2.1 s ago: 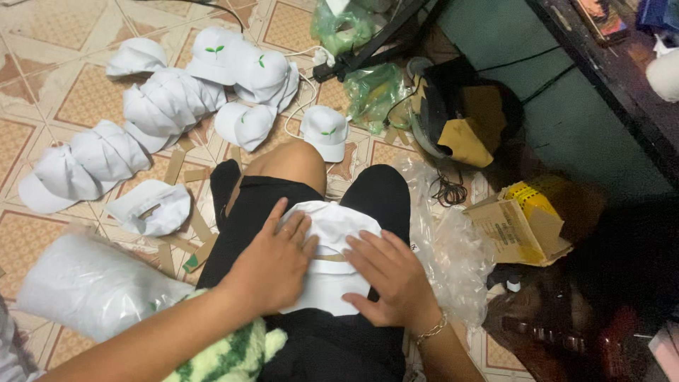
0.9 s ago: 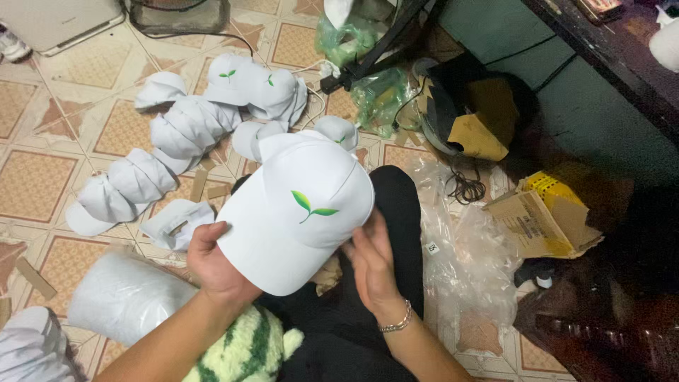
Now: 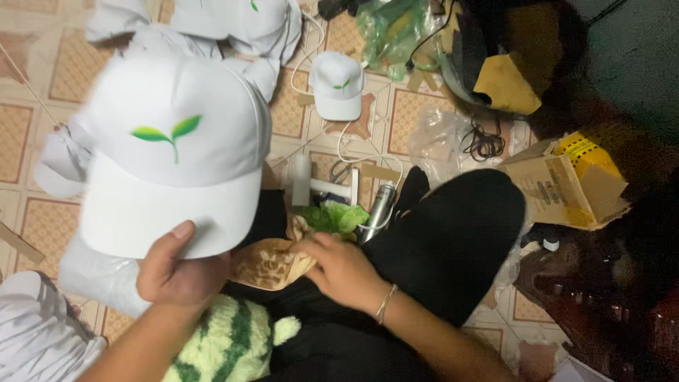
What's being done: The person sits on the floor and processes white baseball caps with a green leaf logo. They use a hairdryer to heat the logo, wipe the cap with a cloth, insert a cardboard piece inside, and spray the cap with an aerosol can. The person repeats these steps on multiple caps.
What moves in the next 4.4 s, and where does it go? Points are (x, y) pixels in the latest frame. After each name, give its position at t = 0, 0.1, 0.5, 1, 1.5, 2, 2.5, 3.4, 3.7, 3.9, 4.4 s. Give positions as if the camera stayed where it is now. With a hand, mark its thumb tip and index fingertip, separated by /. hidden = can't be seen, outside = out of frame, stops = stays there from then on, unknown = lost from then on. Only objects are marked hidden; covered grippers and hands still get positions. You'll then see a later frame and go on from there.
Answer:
white cap with green leaf logo: (175, 154) (157, 136) (209, 90) (254, 109) (275, 92) (291, 96) (312, 109) (315, 109) (326, 111) (328, 111) (353, 123)
brown patterned cloth: (272, 261) (278, 255) (332, 116) stops
silver aerosol can: (379, 210) (379, 210) (379, 210) (371, 217) (408, 100) (461, 184) (398, 159) (378, 163) (409, 147) (398, 163) (405, 152)
left hand: (183, 225)/(170, 183) (152, 214)/(148, 171) (187, 123)/(197, 107) (248, 127)/(250, 118) (282, 108)/(273, 87) (297, 124)/(298, 97) (306, 146)/(314, 129) (303, 145)/(314, 131) (304, 156)/(318, 129) (313, 159)/(324, 132) (329, 174)/(344, 120)
right hand: (309, 275)/(297, 245) (316, 257)/(304, 234) (345, 160)/(358, 141) (365, 196)/(392, 189) (417, 98)/(470, 58) (482, 155)/(520, 92) (376, 153)/(394, 117) (365, 155)/(386, 120) (379, 144)/(406, 112) (377, 145)/(401, 111) (374, 145)/(399, 110)

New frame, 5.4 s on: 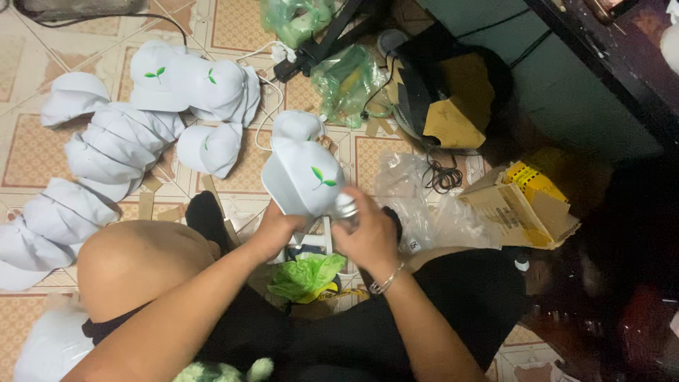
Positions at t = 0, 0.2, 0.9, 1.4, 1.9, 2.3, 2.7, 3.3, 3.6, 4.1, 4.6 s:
white cap with green leaf logo: (303, 178) (303, 181) (306, 175) (200, 126) outside (41, 185) (55, 192) stops
silver aerosol can: (352, 225) (362, 219) (381, 207) (376, 227) (370, 236) (355, 233) (353, 232) (343, 230) (346, 242) stops
white cap with green leaf logo: hidden hidden hidden (120, 257) (120, 257) (120, 257) (118, 246) (75, 234) (73, 216) (106, 239) (117, 226)
white cap with green leaf logo: (297, 126) (297, 126) (297, 126) (297, 126) (297, 126) (297, 126) (297, 126) (297, 126) (297, 126) (297, 126) (286, 141)
left hand: (302, 221)/(303, 195) (298, 218)/(301, 196) (289, 223)/(298, 196) (204, 168)/(202, 159) outside (46, 221)/(32, 224) (154, 255)/(120, 262) (75, 243)/(78, 236) (64, 245)/(68, 228) (117, 272)/(98, 277) (97, 264)/(55, 261)
right hand: (344, 216)/(354, 181) (348, 209)/(360, 176) (355, 200)/(374, 169) (359, 206)/(388, 175) (348, 225)/(374, 200) (334, 218)/(345, 196) (332, 219)/(347, 191) (334, 217)/(346, 193) (308, 202)/(315, 190) (302, 198)/(307, 193) (289, 151)/(297, 122)

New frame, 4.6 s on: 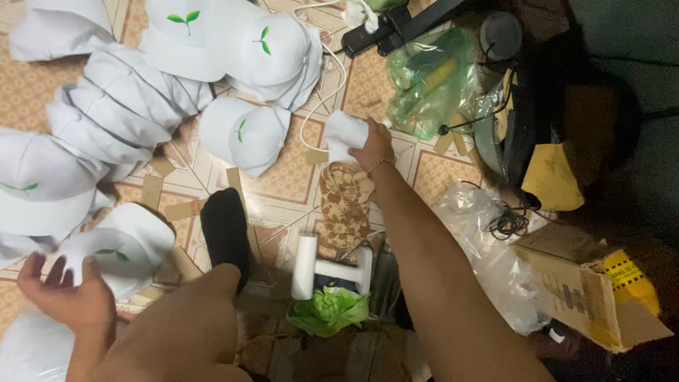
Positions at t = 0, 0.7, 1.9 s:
white cap with green leaf logo: (348, 138) outside (385, 294)
left hand: (95, 265)/(39, 260) outside (344, 234)/(332, 210)
right hand: (348, 152)/(367, 116) (481, 351)/(545, 304) (425, 298)/(429, 280)

